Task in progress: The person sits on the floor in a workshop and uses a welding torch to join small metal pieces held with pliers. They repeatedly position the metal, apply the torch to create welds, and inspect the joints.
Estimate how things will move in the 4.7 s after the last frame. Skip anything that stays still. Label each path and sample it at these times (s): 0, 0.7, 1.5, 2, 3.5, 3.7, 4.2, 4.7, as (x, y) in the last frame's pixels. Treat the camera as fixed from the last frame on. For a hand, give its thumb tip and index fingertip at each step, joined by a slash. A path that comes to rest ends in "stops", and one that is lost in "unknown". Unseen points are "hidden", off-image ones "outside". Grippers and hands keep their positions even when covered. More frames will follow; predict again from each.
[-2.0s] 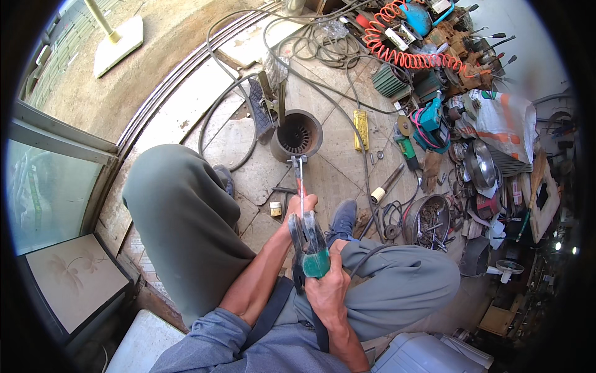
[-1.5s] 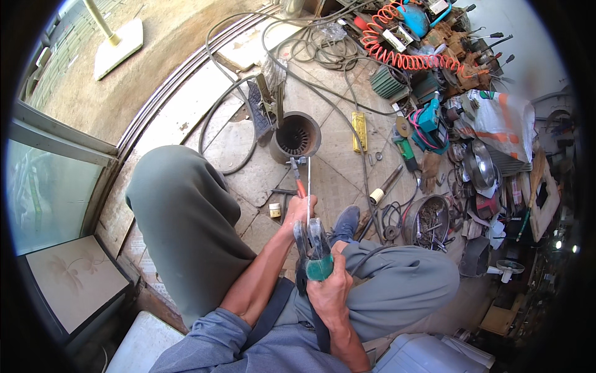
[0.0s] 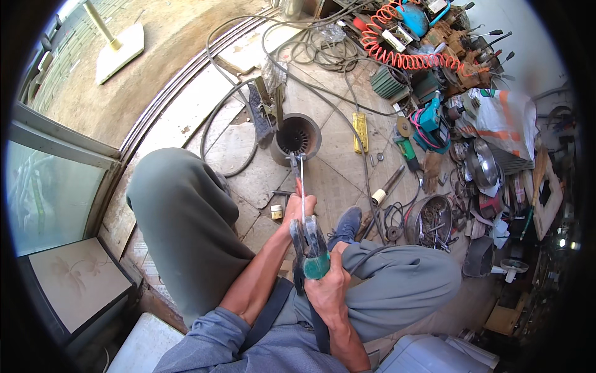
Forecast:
left hand: (311, 199)/(307, 206) (311, 199)/(308, 208) (310, 200)/(308, 209) (311, 202)/(308, 209) (313, 200)/(307, 204) (312, 201)/(299, 202) (310, 200)/(292, 199) (310, 201)/(292, 200)

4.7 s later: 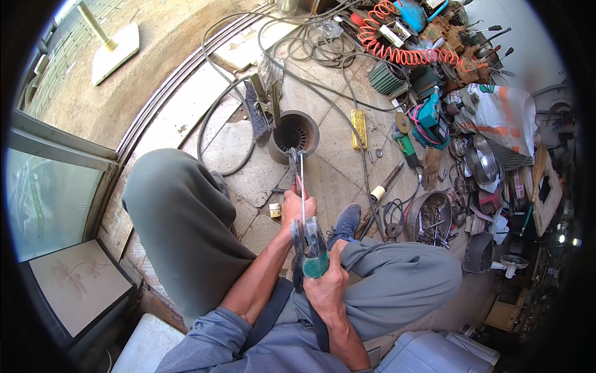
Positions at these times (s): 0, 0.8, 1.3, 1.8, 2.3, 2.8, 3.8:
green and black welding electrode holder with rod: (311, 252) (311, 251) (312, 251) (310, 251) (309, 251) (313, 249) (324, 250)
right hand: (309, 263)/(321, 257) (308, 263)/(320, 257) (308, 262)/(322, 255) (308, 262)/(320, 256) (308, 263)/(320, 256) (309, 261)/(322, 257) (321, 261)/(332, 251)

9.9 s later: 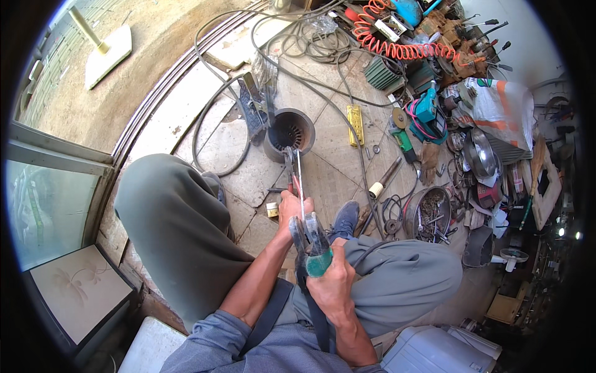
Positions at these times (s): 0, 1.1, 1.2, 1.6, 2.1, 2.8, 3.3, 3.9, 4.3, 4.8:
green and black welding electrode holder with rod: (313, 249) (334, 245) (311, 248) (307, 252) (357, 236) (416, 233) (340, 250) (332, 246) stops
right hand: (313, 259)/(325, 251) (323, 259)/(335, 248) (317, 257)/(328, 248) (321, 257)/(329, 248) (347, 243)/(354, 239) (395, 227)/(404, 226) (325, 257)/(338, 247) (319, 258)/(330, 251) stops

